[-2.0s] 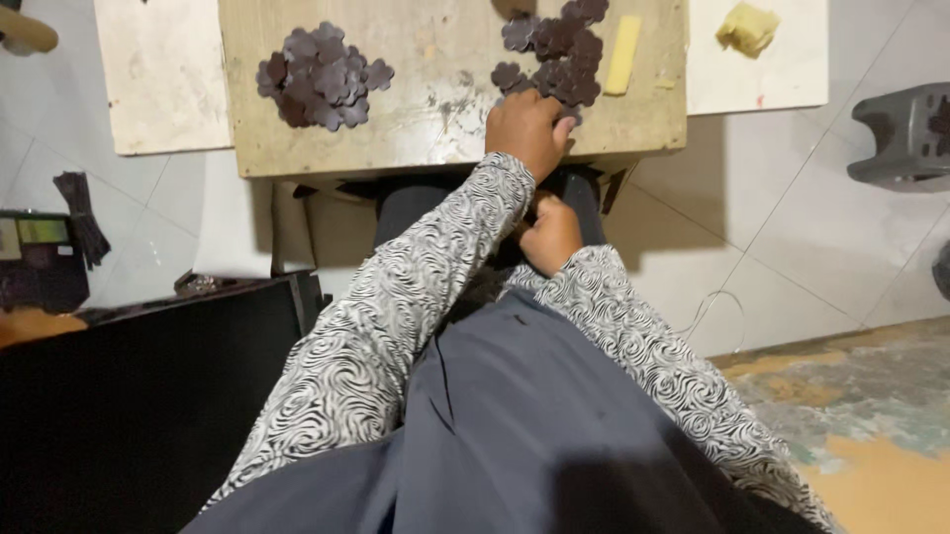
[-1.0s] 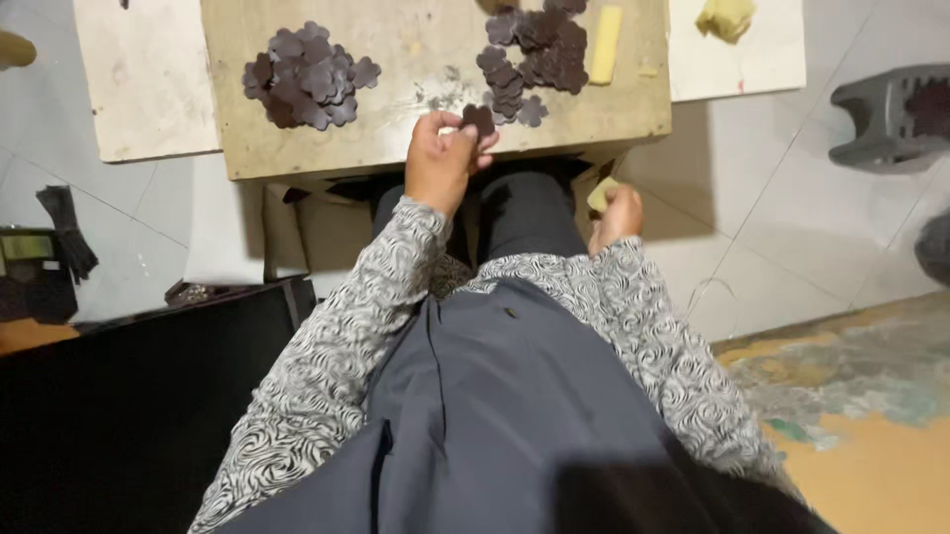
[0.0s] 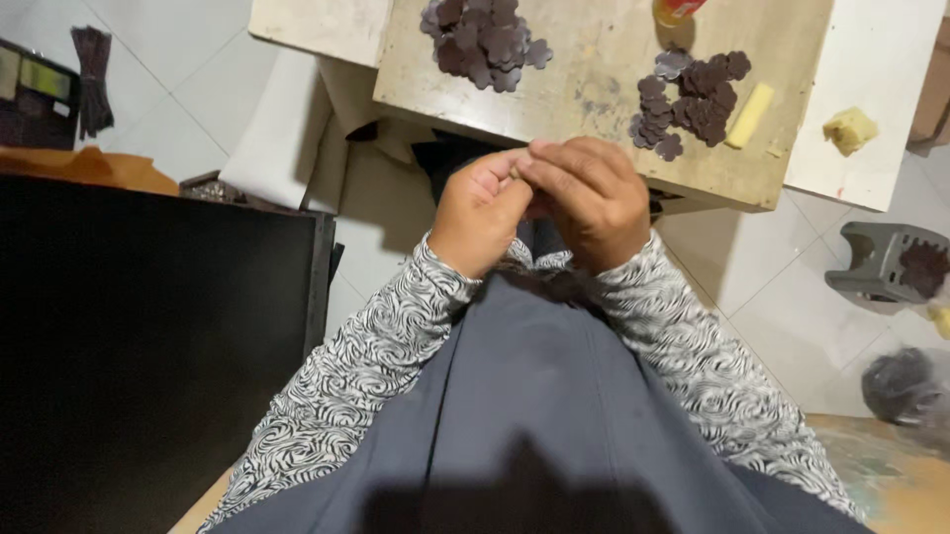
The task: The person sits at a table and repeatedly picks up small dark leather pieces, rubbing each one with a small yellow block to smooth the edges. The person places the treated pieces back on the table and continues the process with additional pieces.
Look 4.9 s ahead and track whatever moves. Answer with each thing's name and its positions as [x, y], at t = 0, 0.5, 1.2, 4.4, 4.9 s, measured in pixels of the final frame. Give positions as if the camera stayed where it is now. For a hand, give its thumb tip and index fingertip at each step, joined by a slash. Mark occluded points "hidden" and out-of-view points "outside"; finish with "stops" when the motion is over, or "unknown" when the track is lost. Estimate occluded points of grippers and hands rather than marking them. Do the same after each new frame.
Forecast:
dark brown leather flower piece: [551, 155] [520, 166] [543, 166] [564, 91] [561, 91]
small yellow sponge block: [596, 190] [532, 144] [579, 167] hidden hidden
plastic bottle with red label: [678, 9] [678, 9] [678, 9] outside outside
left hand: [531, 180]/[555, 159] [506, 175]/[525, 156] [534, 177]/[552, 163] [568, 87]/[566, 60] [565, 87]/[564, 67]
right hand: [547, 181]/[536, 160] [541, 162]/[535, 146] [574, 188]/[574, 179] outside outside

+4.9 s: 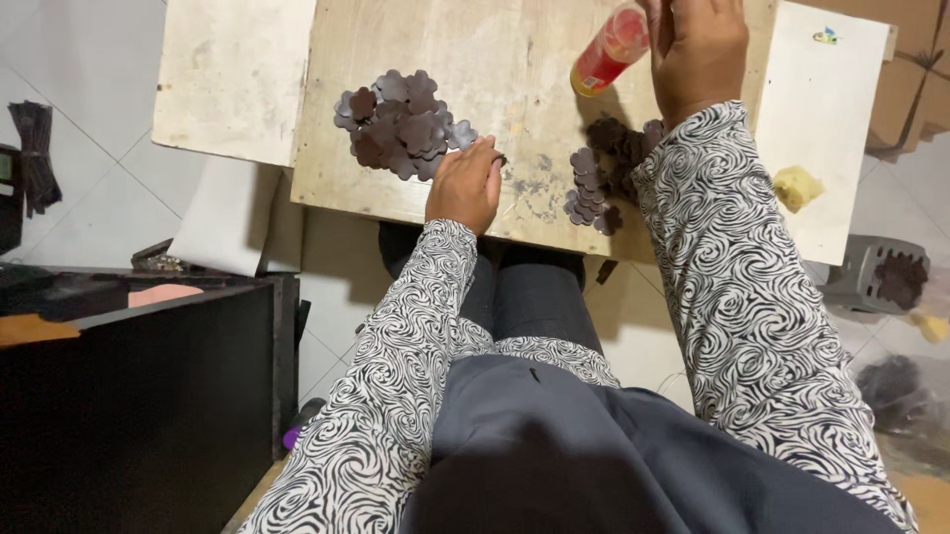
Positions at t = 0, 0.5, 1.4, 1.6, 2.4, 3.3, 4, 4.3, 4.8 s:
plastic bottle with red label: [615, 46] [648, 45] [710, 43] [726, 48] [688, 59] [617, 39] [616, 51] [614, 55] [606, 61]

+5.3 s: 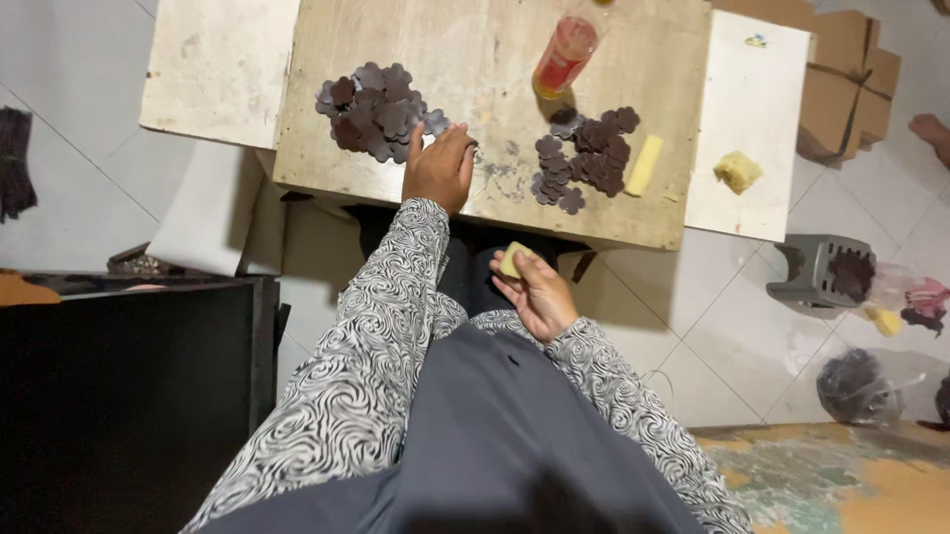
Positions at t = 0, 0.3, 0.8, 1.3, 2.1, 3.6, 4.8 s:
dark brown leather flower piece: [472, 145] [471, 154] [515, 201] [511, 210] [497, 215] [475, 206] [482, 209]
small yellow sponge block: [514, 261] [531, 259] [563, 186] [546, 197] [512, 212] [504, 220] [525, 213]
left hand: [475, 140]/[473, 127] [476, 140]/[475, 127] [508, 208]/[525, 186] [502, 221]/[518, 200] [491, 224]/[511, 204] [465, 221]/[484, 212] [472, 224]/[494, 210]
right hand: [520, 243]/[504, 240] [541, 239]/[524, 232] [577, 208]/[576, 174] [563, 211]/[545, 184] [534, 229]/[522, 210] [511, 242]/[513, 231] [524, 240]/[525, 221]

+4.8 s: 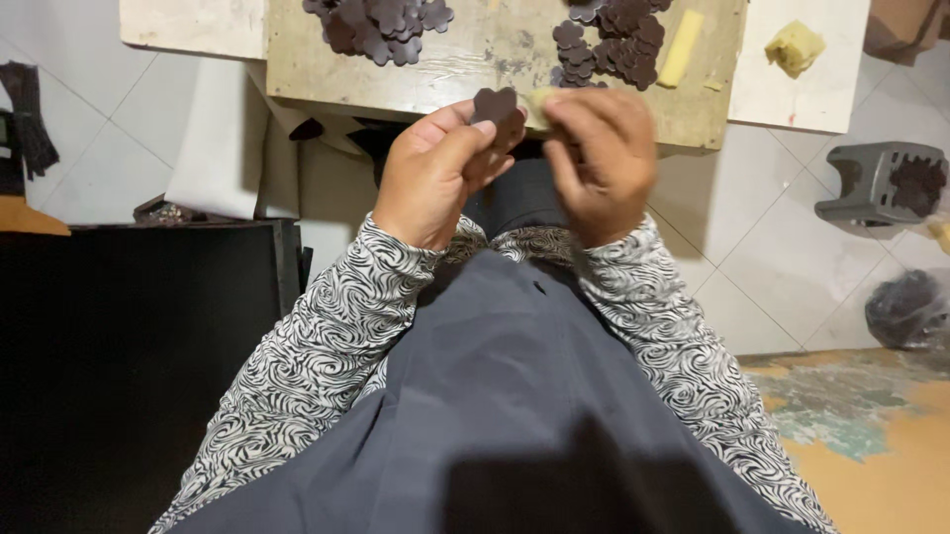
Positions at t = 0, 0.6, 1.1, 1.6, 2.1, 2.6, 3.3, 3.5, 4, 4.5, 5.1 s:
dark brown leather flower piece: [494, 108] [511, 136] [509, 127] [505, 126] [506, 112] [515, 108] [511, 131] [506, 146] [507, 142] [508, 137] [499, 115]
small yellow sponge block: [542, 104] [522, 110] [557, 103] [522, 141] [529, 135] [497, 131] [543, 106] [512, 122] [510, 124] [525, 118] [500, 137]
left hand: [483, 126]/[508, 109] [506, 143]/[528, 117] [499, 138]/[511, 119] [502, 143]/[500, 98] [499, 127]/[515, 113] [502, 134]/[519, 114] [499, 140]/[517, 116] [503, 141]/[522, 118] [501, 140]/[519, 111] [502, 140]/[522, 114] [473, 119]/[494, 131]
right hand: [542, 139]/[541, 111] [535, 132]/[531, 99] [569, 127]/[573, 89] [533, 149]/[533, 126] [543, 138]/[545, 114] [523, 150]/[522, 115] [553, 122]/[550, 88] [539, 140]/[539, 106] [529, 144]/[530, 114] [541, 135]/[539, 104] [515, 152]/[512, 118]

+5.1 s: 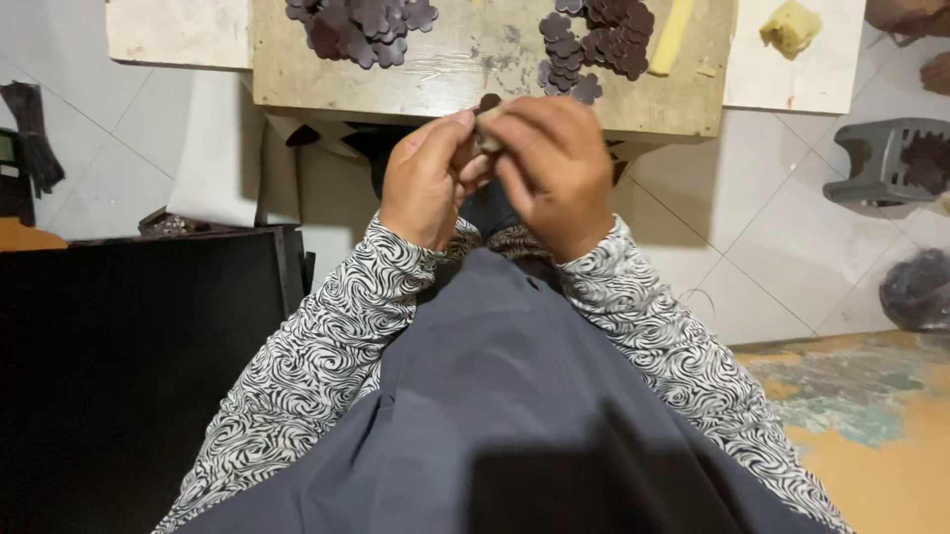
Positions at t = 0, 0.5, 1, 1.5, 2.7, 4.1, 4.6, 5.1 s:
dark brown leather flower piece: [487, 113] [482, 110] [482, 101] [487, 121] [471, 112] [478, 149] [477, 132] [469, 127]
small yellow sponge block: [487, 135] [504, 124] [542, 112] [484, 149] [504, 141] [479, 133] [480, 145] [482, 148]
left hand: [460, 118]/[482, 129] [450, 110]/[479, 109] [449, 104]/[476, 96] [455, 109]/[477, 114] [465, 126]/[478, 91] [479, 154]/[504, 124] [470, 153]/[495, 116] [462, 144]/[486, 125]
right hand: [503, 149]/[497, 116] [515, 150]/[507, 125] [554, 127]/[552, 92] [509, 164]/[493, 137] [520, 163]/[513, 133] [507, 145]/[502, 118] [502, 157]/[498, 133] [489, 161]/[487, 140]

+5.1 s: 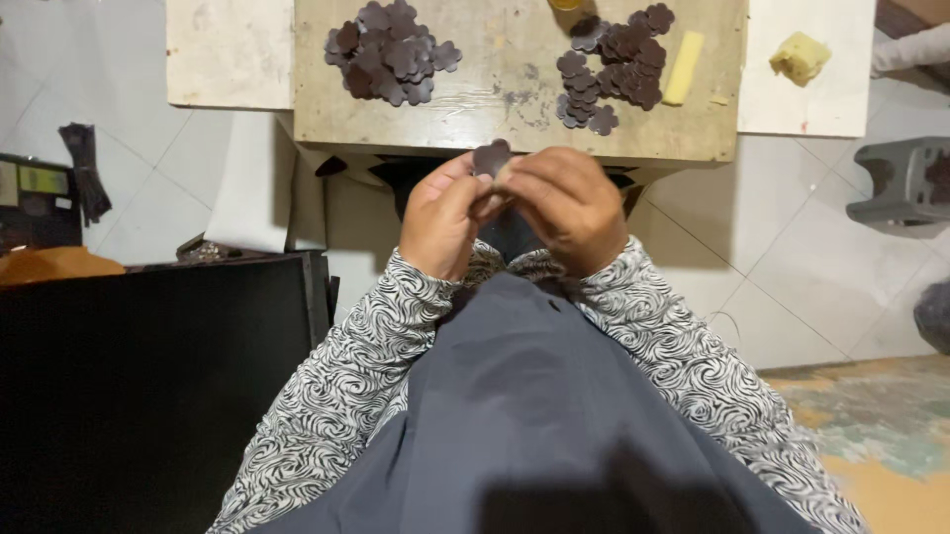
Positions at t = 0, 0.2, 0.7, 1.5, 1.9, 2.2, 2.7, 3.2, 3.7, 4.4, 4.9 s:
dark brown leather flower piece: [491, 157] [490, 155] [494, 154] [501, 170] [498, 173] [502, 174] [509, 160] [505, 180] [498, 188] [504, 178] [498, 179]
small yellow sponge block: [505, 177] [525, 163] [510, 173] [534, 153] [548, 157] [511, 187] [526, 181] [506, 167] [495, 171] [521, 157] [514, 169]
left hand: [484, 172]/[507, 155] [479, 175]/[498, 157] [484, 171]/[503, 154] [491, 181]/[509, 153] [491, 181]/[503, 166] [504, 189]/[497, 165] [504, 178]/[521, 156] [497, 185]/[513, 166] [497, 188]/[520, 167] [483, 182]/[508, 161] [475, 170]/[503, 176]
right hand: [511, 189]/[509, 169] [536, 182]/[530, 162] [525, 185]/[520, 173] [548, 169]/[541, 145] [561, 167]/[548, 149] [526, 192]/[513, 177] [544, 176]/[532, 158] [522, 181]/[514, 155] [516, 184]/[509, 160] [534, 173]/[527, 148] [522, 185]/[519, 162]

